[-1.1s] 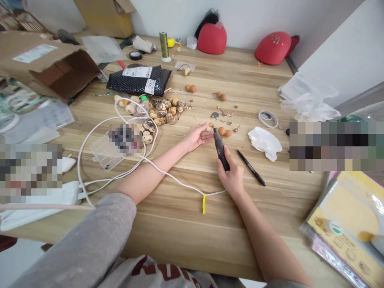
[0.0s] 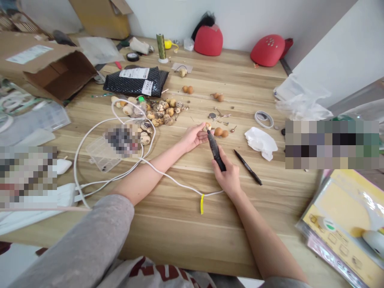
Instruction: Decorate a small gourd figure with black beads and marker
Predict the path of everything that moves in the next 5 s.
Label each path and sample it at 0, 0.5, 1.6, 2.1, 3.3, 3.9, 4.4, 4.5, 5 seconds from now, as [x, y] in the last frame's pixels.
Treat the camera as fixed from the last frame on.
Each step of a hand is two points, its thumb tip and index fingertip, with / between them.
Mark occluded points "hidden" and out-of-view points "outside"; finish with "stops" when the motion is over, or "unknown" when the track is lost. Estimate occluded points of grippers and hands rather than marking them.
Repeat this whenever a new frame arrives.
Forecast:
black corded rotary tool: [215, 150] [224, 143] [222, 144] [222, 143] [214, 151] stops
small pale gourd: [206, 127] [202, 131] [199, 136] [198, 135] [196, 133] stops
left hand: [206, 123]/[208, 127] [204, 130]/[205, 125] [207, 128]/[205, 130] [205, 128]/[202, 130] [201, 125]/[199, 127] stops
right hand: [215, 162]/[218, 147] [225, 158]/[222, 146] [220, 165]/[217, 149] [220, 161]/[220, 156] [215, 165]/[216, 152] stops

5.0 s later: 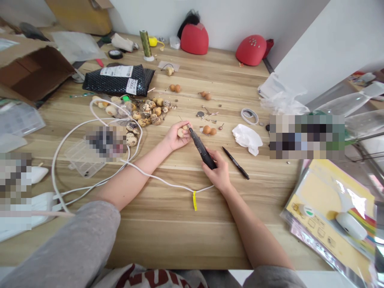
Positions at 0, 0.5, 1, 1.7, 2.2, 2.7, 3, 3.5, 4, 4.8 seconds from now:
black corded rotary tool: [202, 149] [202, 148] [203, 148] [214, 142] [209, 143] [210, 143] [211, 142] [210, 142] [210, 143] [237, 140]
small pale gourd: [182, 131] [183, 132] [182, 131] [184, 134] [184, 134] [184, 135] [184, 135] [185, 134] [186, 133] [195, 142]
left hand: [189, 123]/[188, 125] [189, 123]/[189, 125] [189, 124]/[188, 124] [190, 126]/[185, 126] [191, 127]/[186, 128] [191, 129]/[186, 128] [192, 130]/[187, 128] [191, 127]/[188, 128] [191, 127]/[189, 127] [199, 145]/[198, 143]
right hand: [205, 164]/[204, 151] [204, 164]/[204, 151] [204, 163]/[206, 150] [212, 154]/[216, 153] [208, 157]/[211, 152] [209, 156]/[212, 153] [211, 155]/[212, 155] [210, 155]/[213, 155] [208, 157]/[212, 155] [233, 155]/[232, 152]

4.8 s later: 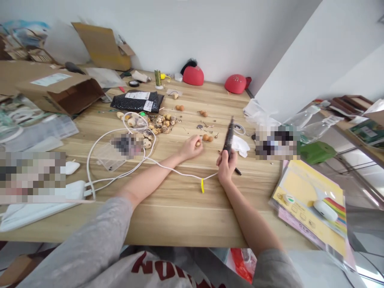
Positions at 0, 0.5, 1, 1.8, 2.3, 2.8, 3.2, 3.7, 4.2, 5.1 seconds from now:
black corded rotary tool: [228, 140] [270, 144] [269, 155] [230, 143] [203, 157] [211, 154] [217, 154] [211, 151] [180, 139] [157, 134]
small pale gourd: [198, 143] hidden hidden [190, 135] [190, 135] [190, 136] [186, 137] [192, 134] [204, 157] [207, 153]
left hand: [201, 146]/[200, 144] [206, 160]/[207, 158] [220, 173]/[217, 172] [196, 120]/[194, 126] [191, 121]/[192, 125] [194, 127]/[194, 130] [189, 129]/[189, 132] [196, 121]/[196, 126] [213, 144]/[213, 148] [209, 145]/[213, 146]
right hand: [226, 150]/[225, 150] [251, 154]/[258, 151] [258, 152]/[257, 154] [221, 156]/[224, 151] [202, 167]/[205, 163] [210, 163]/[213, 164] [215, 162]/[218, 163] [207, 157]/[209, 159] [207, 150]/[206, 161] [201, 153]/[202, 150]

